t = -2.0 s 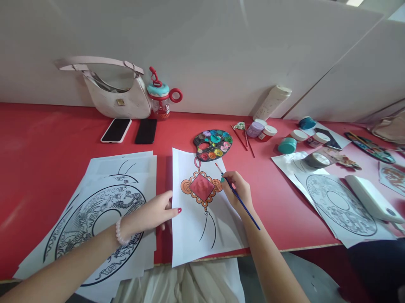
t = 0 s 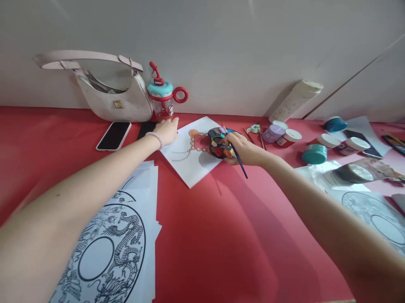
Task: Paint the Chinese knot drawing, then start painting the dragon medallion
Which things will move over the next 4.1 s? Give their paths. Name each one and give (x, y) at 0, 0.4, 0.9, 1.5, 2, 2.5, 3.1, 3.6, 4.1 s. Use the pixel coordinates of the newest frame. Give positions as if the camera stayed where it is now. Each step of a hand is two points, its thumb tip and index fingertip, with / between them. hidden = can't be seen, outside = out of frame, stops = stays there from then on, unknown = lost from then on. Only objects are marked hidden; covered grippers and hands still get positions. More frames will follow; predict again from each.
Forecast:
Chinese knot drawing: (192, 148) (194, 139) (206, 132) stops
blue paintbrush: (237, 155) (240, 169) (232, 179) (224, 172) (224, 183) (176, 254) (176, 246) (224, 226) (264, 226)
paint palette: (224, 144) (227, 149) (225, 156) (226, 155) (226, 153) (225, 157) stops
dragon medallion sheet: (96, 258) (96, 258) (96, 258) (96, 258) (96, 258) (101, 256) outside (182, 248) (217, 226)
left hand: (179, 136)/(180, 124) (194, 162)/(187, 144) (197, 145)/(194, 127) (199, 140)/(194, 124) (149, 191)/(154, 165) (114, 245)/(122, 202) (130, 238)/(140, 218) (116, 234)/(122, 203) (149, 247)/(161, 215)
right hand: (230, 158)/(228, 148) (232, 167)/(228, 158) (223, 175)/(220, 166) (220, 171)/(216, 164) (217, 181)/(216, 176) (159, 272)/(162, 237) (156, 260)/(163, 236) (221, 217)/(220, 224) (260, 218)/(263, 220)

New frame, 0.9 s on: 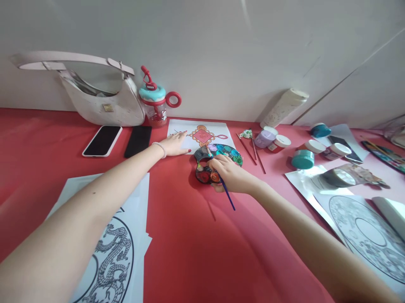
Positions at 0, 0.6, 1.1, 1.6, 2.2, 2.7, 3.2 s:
blue paintbrush: (224, 185) (217, 178) (217, 190) (165, 270) (165, 261) (217, 235) (256, 234)
dragon medallion sheet: (85, 274) (85, 274) (85, 274) (82, 278) outside (173, 261) (210, 234)
left hand: (190, 150)/(187, 132) (192, 145)/(187, 128) (138, 201)/(144, 173) (97, 262)/(108, 213) (115, 255)/(126, 232) (100, 250)/(108, 214) (136, 264)/(151, 228)
right hand: (216, 182)/(212, 173) (213, 178)/(209, 170) (209, 188)/(209, 183) (147, 292)/(151, 252) (144, 279)/(152, 251) (214, 226)/(213, 234) (252, 225)/(255, 227)

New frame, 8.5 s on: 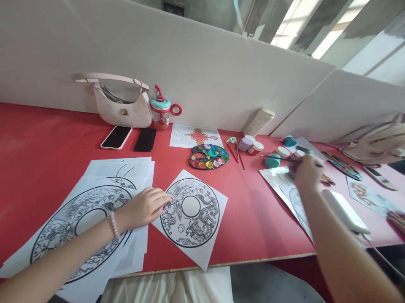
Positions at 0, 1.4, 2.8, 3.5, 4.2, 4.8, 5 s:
blue paintbrush: (285, 158) (243, 154) (241, 153) (255, 150) (247, 152) (241, 153) (240, 153)
dragon medallion sheet: (191, 208) (191, 207) (186, 204) (186, 201) (188, 194) stops
left hand: (163, 205)/(173, 201) (178, 190)/(186, 186) (174, 183)/(180, 181) (175, 183)/(179, 179) (176, 184)/(180, 174) (176, 184)/(180, 174) unknown
right hand: (308, 154)/(298, 159) (249, 143)/(249, 154) (246, 141)/(249, 154) (264, 139)/(260, 151) unknown

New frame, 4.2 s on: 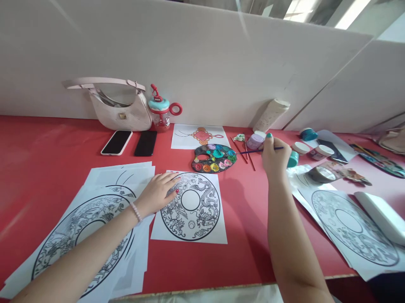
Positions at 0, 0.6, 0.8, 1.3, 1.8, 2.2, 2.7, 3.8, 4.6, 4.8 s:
blue paintbrush: (257, 152) (249, 154) (249, 155) (248, 155) (251, 153) (249, 154) (252, 154) (259, 149) (253, 172) (251, 171)

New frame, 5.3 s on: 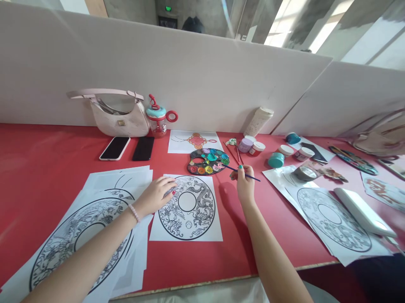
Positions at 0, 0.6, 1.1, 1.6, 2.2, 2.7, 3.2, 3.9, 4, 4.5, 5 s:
blue paintbrush: (240, 173) (245, 172) (247, 151) (240, 148) (246, 144) (248, 163) (242, 163) stops
right hand: (241, 166)/(240, 170) (247, 166)/(247, 170) (248, 149)/(243, 151) (241, 150)/(239, 152) (244, 144)/(243, 148) (248, 157)/(247, 167) (240, 156)/(243, 167) stops

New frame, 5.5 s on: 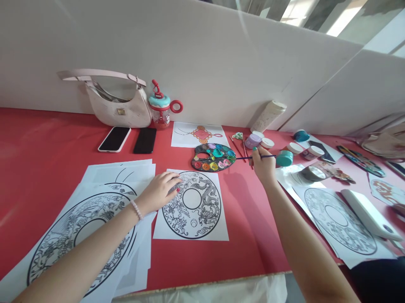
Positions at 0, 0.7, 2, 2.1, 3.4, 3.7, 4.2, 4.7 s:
blue paintbrush: (254, 157) (261, 159) (248, 186) (249, 186) (244, 183) (244, 184) (243, 185) (245, 181)
dragon medallion sheet: (192, 200) (192, 200) (192, 200) (192, 200) (192, 200) (192, 200) (191, 203) (202, 211)
left hand: (177, 189)/(182, 182) (177, 190)/(182, 182) (174, 195)/(182, 181) (174, 195)/(182, 181) (176, 193)/(182, 182) (177, 192)/(183, 182) (176, 191)/(185, 185) (187, 213)/(189, 196)
right hand: (254, 150)/(254, 161) (263, 151)/(260, 162) (230, 182)/(233, 187) (226, 184)/(233, 190) (227, 179)/(237, 189) (227, 179)/(236, 188) (226, 178)/(235, 187) (231, 174)/(241, 182)

